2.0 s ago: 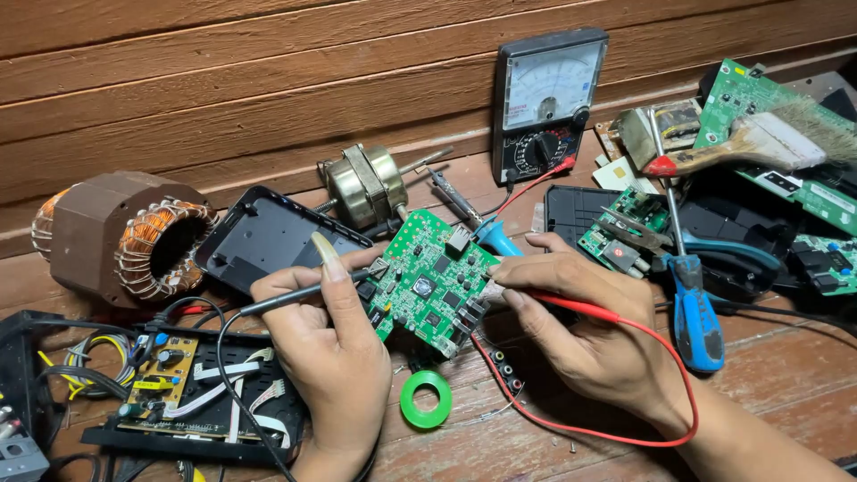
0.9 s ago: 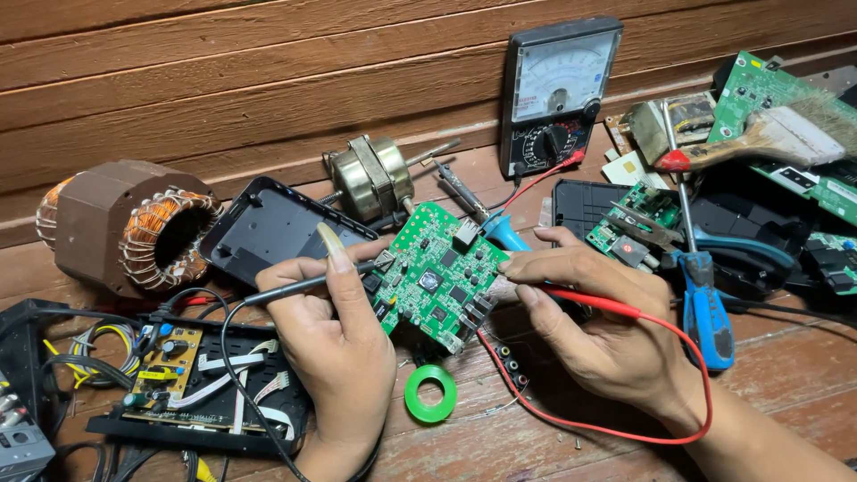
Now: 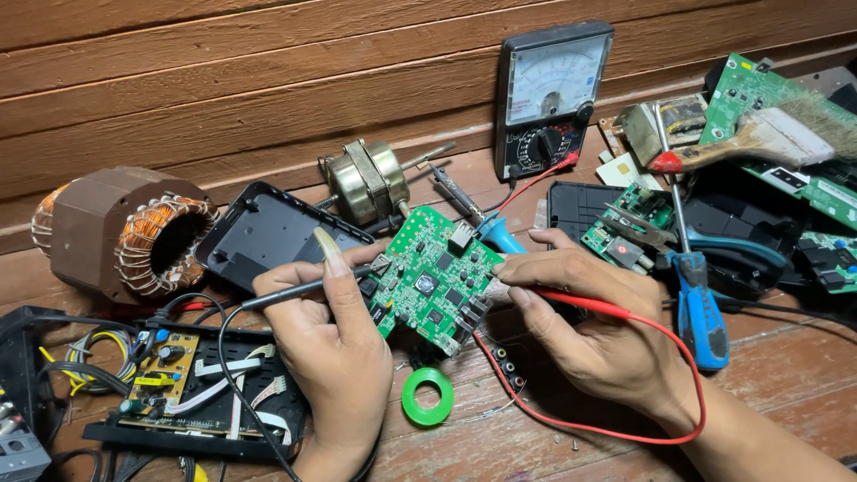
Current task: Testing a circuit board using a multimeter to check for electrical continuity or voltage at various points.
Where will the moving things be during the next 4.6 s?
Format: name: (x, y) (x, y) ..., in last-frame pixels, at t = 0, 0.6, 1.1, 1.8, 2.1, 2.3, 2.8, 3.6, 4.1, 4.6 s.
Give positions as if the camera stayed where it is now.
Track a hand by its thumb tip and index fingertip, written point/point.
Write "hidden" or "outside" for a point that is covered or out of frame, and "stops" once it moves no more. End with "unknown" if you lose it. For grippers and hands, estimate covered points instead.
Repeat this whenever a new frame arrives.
red multimeter probe: (570, 300) (571, 300) (572, 298) (573, 297) (598, 279) (587, 288) (580, 289) (561, 325) (539, 341) (540, 338)
left hand: (332, 264)/(324, 279) (333, 265)/(325, 280) (333, 265)/(325, 277) (335, 267)/(330, 282) (340, 264)/(334, 281) (347, 266)/(341, 280) (347, 265)/(341, 279) (342, 267)/(337, 282) (347, 268)/(341, 283) (350, 276)/(339, 287)
right hand: (521, 292)/(506, 280) (522, 291)/(506, 280) (523, 290)/(505, 279) (523, 289)/(508, 285) (542, 270)/(530, 257) (533, 275)/(522, 265) (526, 277)/(521, 266) (504, 315)/(496, 303) (485, 334)/(471, 317) (487, 336)/(475, 320)

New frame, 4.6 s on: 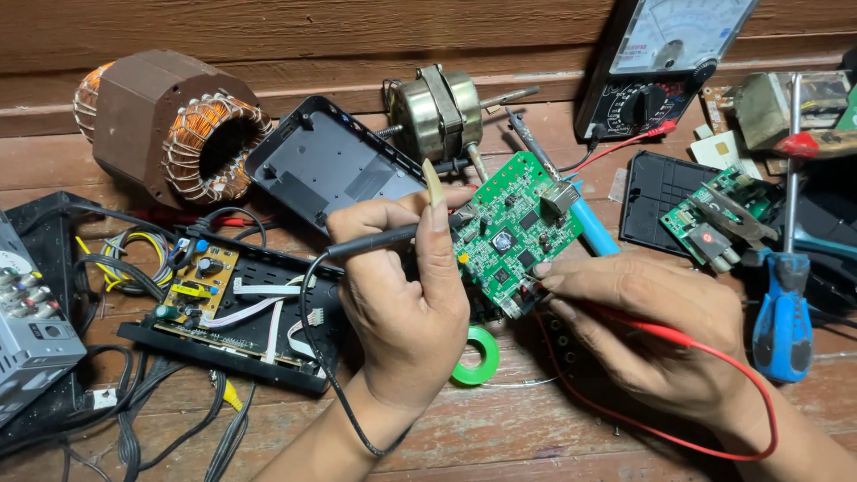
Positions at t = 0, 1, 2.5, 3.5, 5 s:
green circuit board: (510, 236) (518, 234) (529, 238) (535, 252) (519, 234)
red multimeter probe: (627, 320) (624, 325) (614, 315) (611, 311) (626, 311)
left hand: (435, 214)/(416, 226) (437, 220)/(421, 228) (437, 216)/(418, 229) (431, 212)/(412, 225) (415, 207)/(401, 220)

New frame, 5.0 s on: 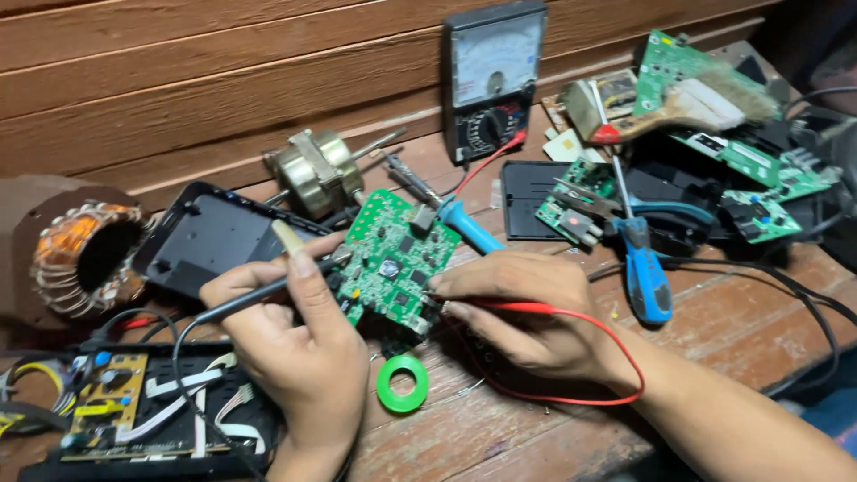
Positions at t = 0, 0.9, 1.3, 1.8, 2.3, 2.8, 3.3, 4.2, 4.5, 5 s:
black multimeter probe: (262, 292) (264, 291) (267, 292) (281, 301) (287, 303) (286, 303) (283, 303) (270, 285) (271, 284) (273, 278)
left hand: (294, 264)/(284, 279) (294, 262)/(282, 278) (298, 264)/(291, 280) (318, 270)/(301, 282) (322, 272)/(305, 284) (320, 274)/(310, 290) (316, 276)/(303, 289) (301, 261)/(293, 277) (304, 259)/(297, 276) (302, 254)/(294, 272)

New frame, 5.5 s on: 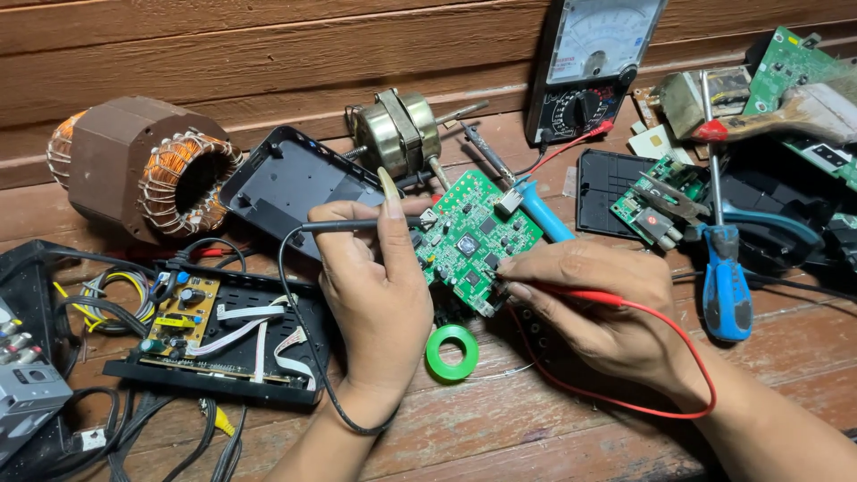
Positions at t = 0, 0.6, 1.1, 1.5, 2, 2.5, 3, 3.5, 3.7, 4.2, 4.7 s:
red multimeter probe: (566, 291) (572, 286) (570, 290) (574, 286) (574, 285) (573, 285) (572, 284) (572, 285) (572, 285) (577, 282) (580, 279)

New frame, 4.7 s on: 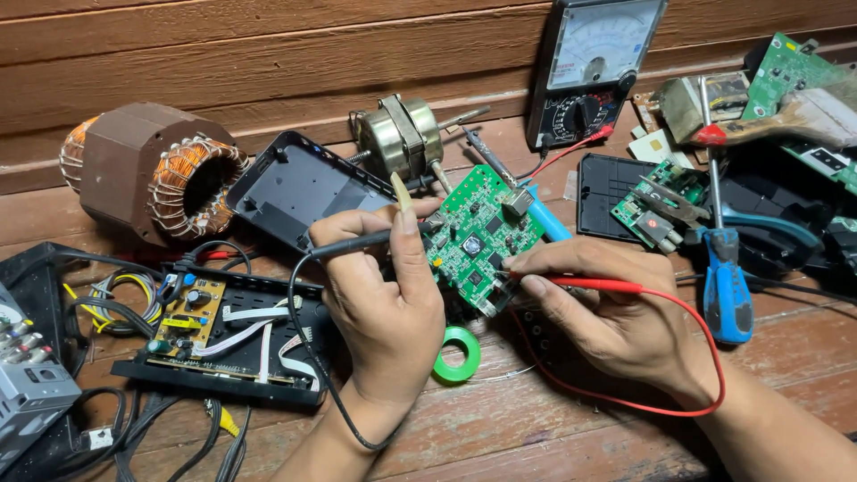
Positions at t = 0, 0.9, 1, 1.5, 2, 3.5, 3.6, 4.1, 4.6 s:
green circuit board: (479, 241) (480, 241) (481, 239) (482, 240) (482, 242) (489, 249) stops
red multimeter probe: (581, 283) (572, 287) (573, 286) (572, 285) (590, 283) (567, 322) stops
right hand: (531, 282)/(518, 269) (529, 285)/(514, 276) (530, 284)/(514, 275) (530, 287)/(515, 275) (539, 279)/(521, 266) (513, 314)/(497, 291) (510, 314)/(498, 290) (518, 310)/(497, 287) (518, 311)/(498, 292)

